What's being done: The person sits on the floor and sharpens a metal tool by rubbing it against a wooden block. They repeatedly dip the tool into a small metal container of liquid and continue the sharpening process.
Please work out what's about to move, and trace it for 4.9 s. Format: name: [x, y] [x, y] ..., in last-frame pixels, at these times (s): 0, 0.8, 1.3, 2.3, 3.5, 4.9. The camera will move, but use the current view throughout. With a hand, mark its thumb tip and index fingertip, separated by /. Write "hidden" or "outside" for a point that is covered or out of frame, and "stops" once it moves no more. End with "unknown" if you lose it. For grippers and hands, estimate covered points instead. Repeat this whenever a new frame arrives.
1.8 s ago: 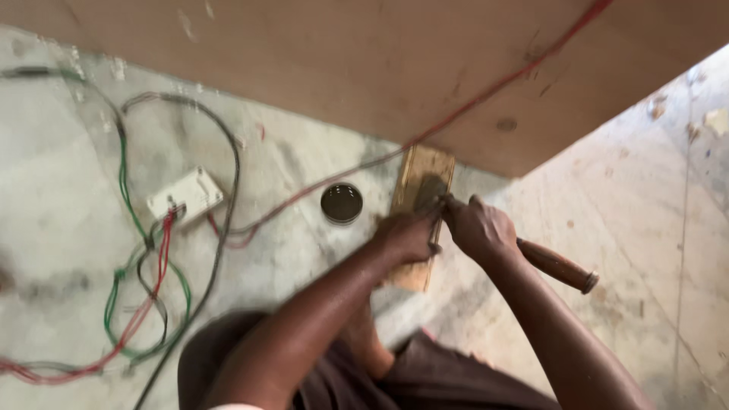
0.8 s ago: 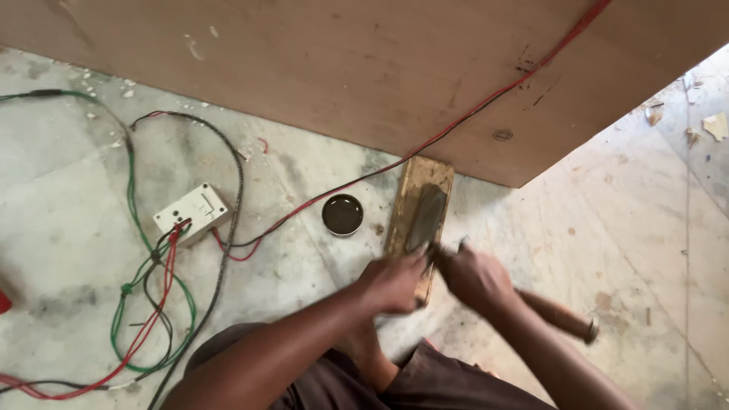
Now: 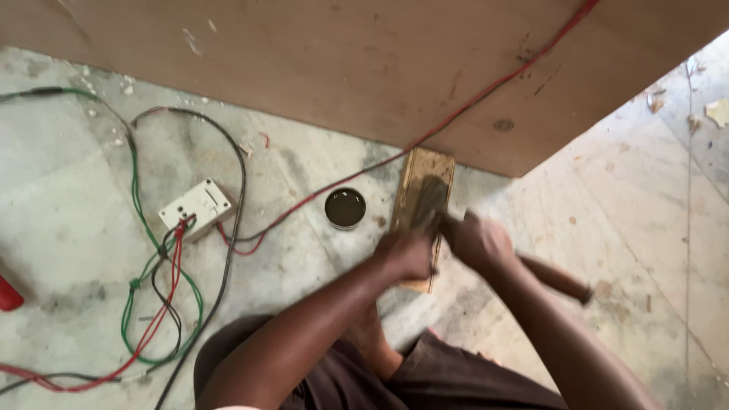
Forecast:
wooden-handled metal chisel: [509, 256] [516, 241] [514, 244] [510, 282] [510, 240] [512, 253]
left hand: [429, 293]/[430, 236] [442, 263]/[437, 216] [440, 273]/[437, 226] [413, 305]/[416, 249] [430, 272]/[428, 221] [430, 282]/[432, 226]
right hand: [445, 229]/[447, 228] [447, 217]/[445, 206] [445, 224]/[446, 218] [436, 255]/[434, 245] [440, 220]/[441, 214] [442, 233]/[439, 224]

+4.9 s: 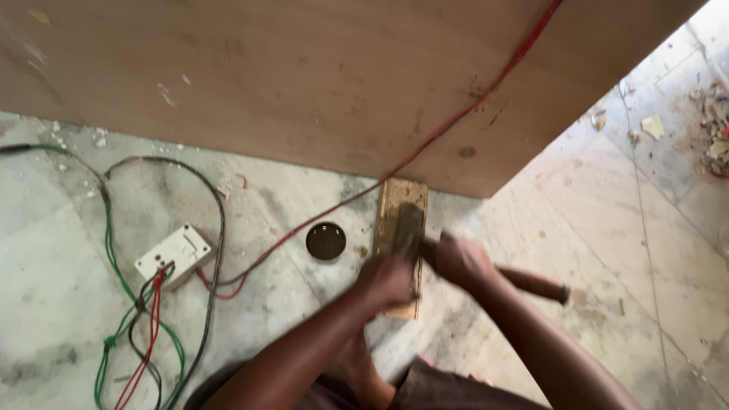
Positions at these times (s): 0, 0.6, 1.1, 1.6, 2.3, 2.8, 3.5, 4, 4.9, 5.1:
wooden-handled metal chisel: [490, 269] [490, 295] [489, 294] [488, 270] [487, 300] [484, 266] [507, 336] [511, 318] [498, 308] [499, 308]
grey sharpening stone: [407, 235] [407, 235] [407, 235] [407, 235] [407, 235] [407, 235] [407, 235] [410, 237] [402, 234] [385, 236]
left hand: [415, 305]/[412, 250] [409, 326]/[409, 266] [403, 315]/[405, 259] [411, 294]/[414, 242] [411, 327]/[408, 270] [416, 293]/[410, 241] [454, 331]/[440, 304] [415, 274]/[382, 255] [395, 255]/[406, 268] [369, 260]/[395, 272]
right hand: [422, 256]/[418, 247] [422, 275]/[419, 262] [420, 271]/[417, 258] [420, 251]/[423, 245] [418, 270]/[422, 261] [419, 250]/[418, 242] [506, 286]/[478, 298] [510, 270]/[487, 277] [489, 270]/[476, 266] [490, 270]/[478, 266]

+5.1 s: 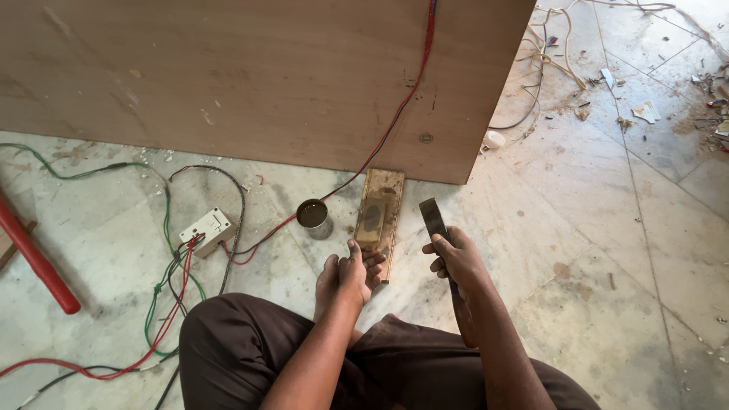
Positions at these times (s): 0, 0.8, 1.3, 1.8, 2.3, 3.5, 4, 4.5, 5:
wooden-handled metal chisel: [451, 273] [451, 275] [458, 278] [428, 253] [488, 206] [415, 156] [364, 76] [440, 52] [385, 70]
grey sharpening stone: [371, 223] [376, 225] [377, 196] stops
left hand: [351, 239]/[377, 253] [383, 251]/[361, 236] [386, 234]/[365, 215] [363, 190]/[345, 174] [366, 134]/[352, 123] [298, 168]/[293, 162] [322, 179]/[320, 172] [320, 174]/[319, 168] [347, 146]/[348, 139]
right hand: [437, 236]/[433, 237] [434, 237]/[433, 240] [442, 245]/[442, 244] [473, 240]/[471, 235] [464, 239]/[462, 232] [375, 145]/[374, 143] [314, 59]/[321, 66] [371, 25]/[369, 19] [332, 43]/[342, 49]

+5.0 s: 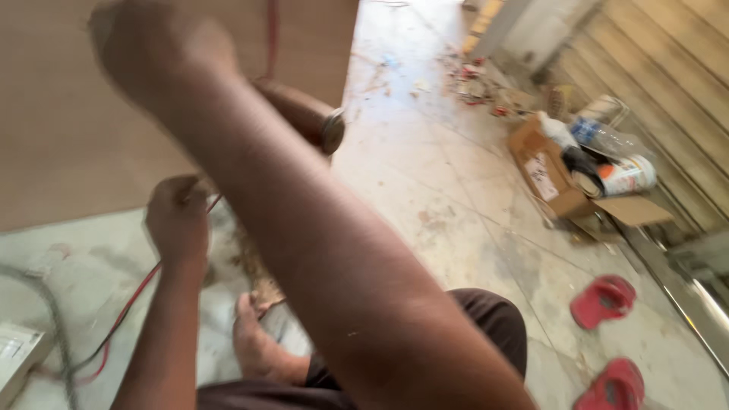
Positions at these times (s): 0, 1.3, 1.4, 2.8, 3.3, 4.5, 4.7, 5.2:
wooden-handled metal chisel: [239, 91] [292, 163] [288, 176] [287, 225] [337, 223] [338, 240] [337, 237] [331, 226]
left hand: [201, 194]/[196, 185] [168, 7]/[154, 6] [158, 70]/[148, 71] [174, 218]/[172, 210] [239, 242]/[236, 233] [265, 281]/[271, 249] [264, 280]/[271, 246] [267, 269]/[265, 233]
right hand: [149, 62]/[163, 69] [226, 158]/[246, 162] [206, 163]/[228, 160] [261, 245]/[241, 218] [307, 227]/[288, 217] [280, 249]/[274, 234] [278, 245]/[268, 232] [276, 234]/[270, 227]

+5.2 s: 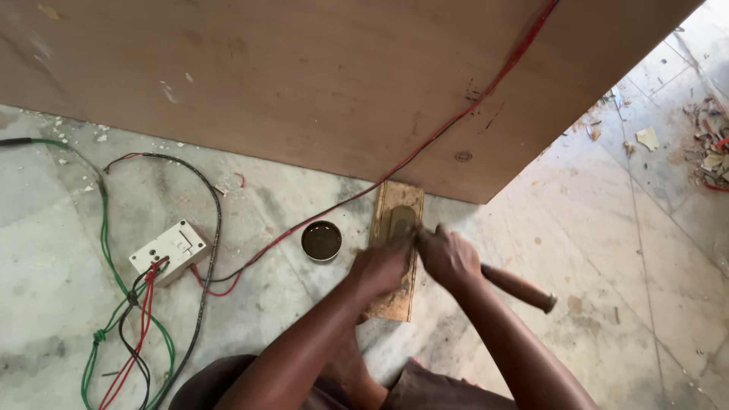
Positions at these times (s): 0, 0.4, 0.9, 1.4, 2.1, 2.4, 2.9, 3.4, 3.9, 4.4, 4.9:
wooden-handled metal chisel: [478, 268] [480, 288] [475, 270] [473, 266] [473, 299] [474, 278] [473, 280] [467, 288] [465, 295] [459, 298] [459, 308]
left hand: [397, 273]/[411, 237] [393, 276]/[405, 252] [398, 277]/[400, 241] [397, 270]/[399, 244] [399, 300]/[403, 265] [399, 279]/[407, 250] [400, 280]/[409, 250] [396, 288]/[403, 258] [395, 294]/[406, 262] [389, 293]/[396, 269] [383, 301]/[395, 262]
right hand: [422, 246]/[417, 233] [419, 257]/[416, 249] [414, 243]/[413, 235] [414, 248]/[410, 238] [417, 260]/[413, 250] [419, 246]/[418, 240] [416, 251]/[415, 247] [414, 259]/[413, 254] [414, 266]/[412, 264] [410, 267]/[411, 266] [409, 269]/[409, 267]

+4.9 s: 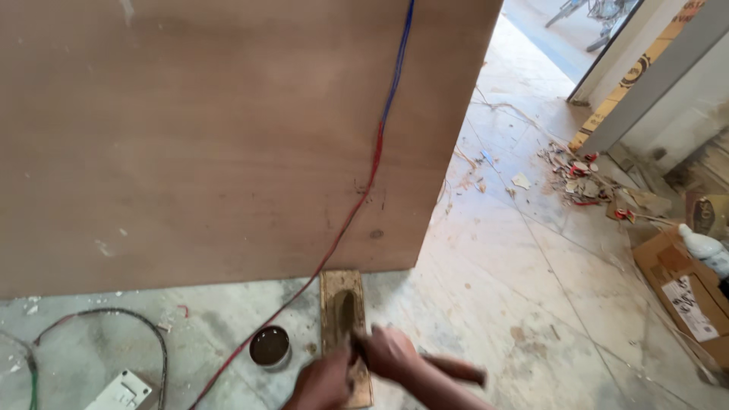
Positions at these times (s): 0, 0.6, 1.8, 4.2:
wooden-handled metal chisel: [416, 360] [415, 357] [419, 331] [379, 328]
left hand: [345, 379]/[348, 335] [354, 376]/[351, 341] [352, 364]/[353, 333] [389, 362]/[390, 336]
right hand: [358, 338]/[359, 335] [362, 344]/[361, 334] [367, 321]/[361, 313] [348, 309]/[349, 309]

